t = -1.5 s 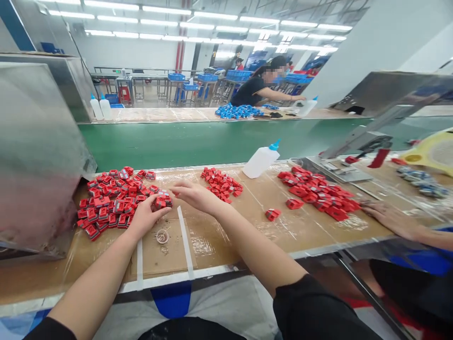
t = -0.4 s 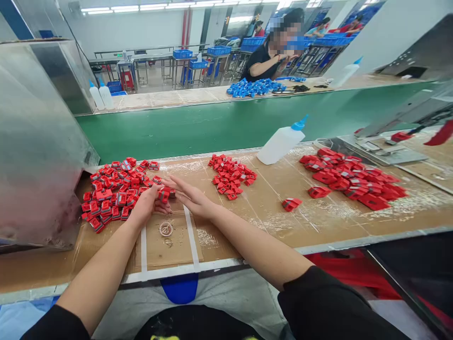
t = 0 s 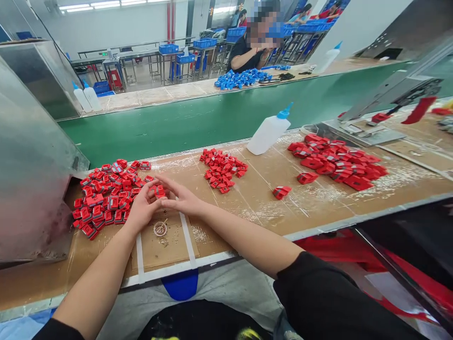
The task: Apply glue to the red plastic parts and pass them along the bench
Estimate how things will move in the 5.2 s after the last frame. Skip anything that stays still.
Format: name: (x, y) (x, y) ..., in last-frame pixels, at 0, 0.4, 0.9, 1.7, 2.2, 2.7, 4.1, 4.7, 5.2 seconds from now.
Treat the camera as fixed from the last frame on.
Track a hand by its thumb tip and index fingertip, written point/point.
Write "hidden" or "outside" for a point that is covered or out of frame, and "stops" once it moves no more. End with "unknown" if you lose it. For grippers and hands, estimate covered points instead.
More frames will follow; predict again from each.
red plastic toy body: (159, 192) (156, 194) (262, 184) (275, 181) stops
red plastic toy body: hidden hidden hidden (148, 213) (150, 212) (148, 209) (161, 191) (159, 191) (236, 205)
thin glue applicator stick: hidden hidden hidden (160, 222) (156, 204) (159, 209) hidden hidden hidden
small red plastic piece: hidden hidden hidden (238, 194) (238, 194) (238, 194) (158, 191) hidden hidden
left hand: (167, 198)/(162, 185) (167, 195)/(166, 188) (168, 194)/(172, 187) (156, 220)/(150, 201) (158, 220)/(151, 198) (157, 217)/(148, 196) (165, 202)/(161, 183) (163, 197)/(163, 187) (161, 197)/(161, 180)
right hand: (162, 201)/(155, 175) (159, 204)/(150, 187) (214, 198)/(218, 190) (160, 221)/(179, 222) (154, 204)/(169, 211) (158, 204)/(173, 211) (157, 189)/(156, 188) (157, 208)/(148, 184) (225, 210)/(228, 195)

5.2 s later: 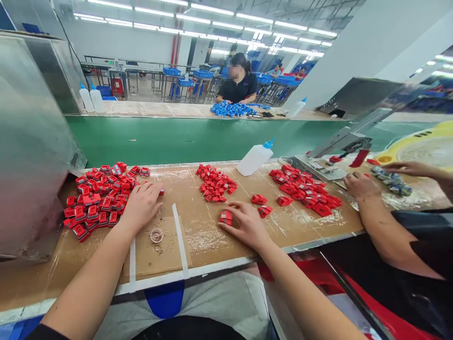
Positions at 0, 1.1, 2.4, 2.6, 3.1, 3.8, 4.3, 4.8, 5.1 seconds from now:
red plastic toy body: (226, 217) (262, 199) stops
red plastic toy body: hidden hidden (148, 216) (140, 204) (148, 190) (141, 191) (153, 189) (165, 196) (167, 199)
thin glue applicator stick: hidden (157, 229) (157, 209) (162, 225) hidden hidden hidden hidden hidden
small red plastic piece: hidden hidden hidden hidden (204, 189) (195, 187) (174, 179) (165, 195) hidden
right hand: (218, 220)/(221, 206) (156, 226)/(167, 229) (160, 205)/(167, 215) (161, 221)/(172, 227) (195, 189)/(199, 191) (193, 189)/(195, 188) (171, 185)/(169, 183) (169, 200)/(163, 192) (171, 203)/(165, 200)

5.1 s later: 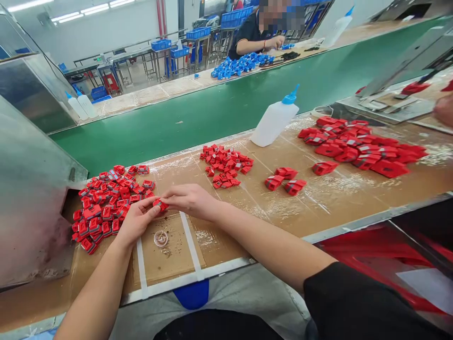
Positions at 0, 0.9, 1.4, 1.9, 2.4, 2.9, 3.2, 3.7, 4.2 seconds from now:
red plastic toy body: (160, 204) (162, 202) (182, 199) (275, 185) (289, 177) stops
thin glue applicator stick: hidden hidden hidden hidden (161, 230) (168, 219) (168, 202) (170, 200) (165, 219)
left hand: (161, 207)/(164, 197) (170, 216)/(161, 185) (157, 212)/(148, 184) (157, 209)/(147, 199) (161, 210)/(155, 191) (169, 215)/(167, 198) (170, 214)/(167, 198) (171, 214)/(166, 197) (169, 210)/(164, 193)
right hand: (166, 206)/(160, 204) (159, 217)/(161, 200) (181, 194)/(169, 195) (269, 190)/(269, 179) (161, 233)/(174, 232) (171, 211)/(188, 216) (171, 197)/(186, 204) (171, 197)/(185, 203) (171, 210)/(188, 213)

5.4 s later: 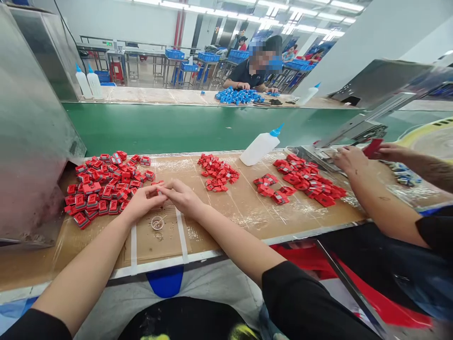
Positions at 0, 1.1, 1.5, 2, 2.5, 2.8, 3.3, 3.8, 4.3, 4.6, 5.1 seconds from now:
red plastic toy body: (160, 190) (160, 188) (201, 209) (257, 192) stops
red plastic toy body: hidden hidden (160, 182) (160, 195) (159, 197) (159, 197) (159, 197) (160, 197) (159, 191) (159, 190) (166, 190)
thin glue applicator stick: hidden hidden hidden (164, 218) (166, 209) (166, 194) (170, 194) (164, 212) hidden hidden hidden
small red plastic piece: hidden hidden hidden hidden hidden hidden hidden hidden hidden (181, 168) (170, 180)
left hand: (168, 199)/(168, 185) (170, 191)/(169, 181) (167, 195)/(164, 178) (165, 199)/(167, 186) (161, 204)/(161, 194) (161, 204)/(161, 195) (161, 204)/(161, 195) (160, 204)/(161, 193) (163, 200)/(161, 188) (167, 199)/(163, 185) (170, 199)/(167, 186)
right hand: (165, 197)/(155, 190) (172, 191)/(161, 184) (202, 217)/(202, 201) (166, 220)/(178, 221) (169, 201)/(183, 205) (169, 191)/(181, 197) (174, 190)/(186, 196) (163, 213)/(180, 216) (199, 159)/(199, 160) (179, 169)/(179, 168) (174, 182)/(169, 178)

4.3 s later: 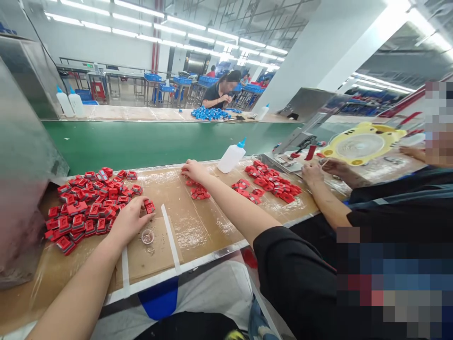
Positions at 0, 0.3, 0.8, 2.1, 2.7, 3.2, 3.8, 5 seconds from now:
red plastic toy body: (149, 206) (149, 205) (154, 205) (147, 208) (147, 205) (146, 201) (153, 202) (233, 204)
small red plastic piece: hidden (169, 182) (159, 194) hidden hidden hidden hidden hidden
left hand: (153, 214)/(151, 203) (158, 213)/(152, 200) (161, 212)/(157, 200) (144, 193)/(147, 211) (144, 192)/(145, 210) (156, 200)/(155, 198) (161, 207)/(155, 204) (154, 195)/(153, 184)
right hand: (184, 173)/(184, 173) (167, 183)/(166, 182) (163, 196)/(158, 192) (158, 209)/(146, 207) (155, 204)/(148, 201) (161, 204)/(154, 191) (156, 215)/(147, 196) (189, 210)/(193, 214)

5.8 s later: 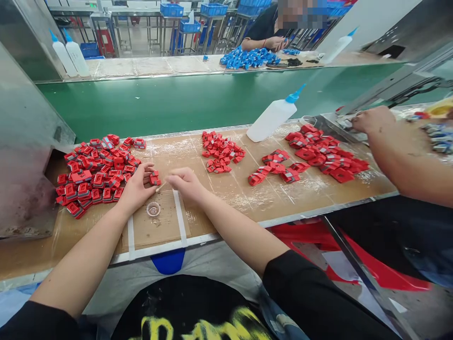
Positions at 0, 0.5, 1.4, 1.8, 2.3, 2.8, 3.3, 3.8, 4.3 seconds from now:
thin glue applicator stick: (161, 186) (161, 174) hidden hidden hidden hidden hidden hidden hidden
left hand: (159, 187)/(156, 167) (159, 187)/(156, 168) (160, 183)/(155, 169) (161, 182)/(155, 168) (160, 183)/(157, 170) (160, 185)/(161, 170) (161, 187)/(162, 173) (160, 176)/(156, 165) (161, 173)/(158, 165)
right hand: (164, 179)/(178, 185) (164, 172)/(176, 179) (207, 168)/(206, 162) (204, 172)/(202, 171) (156, 163)/(159, 173) (157, 173)/(157, 173) (156, 180)/(154, 178) (157, 180)/(149, 157) (153, 184)/(143, 165)

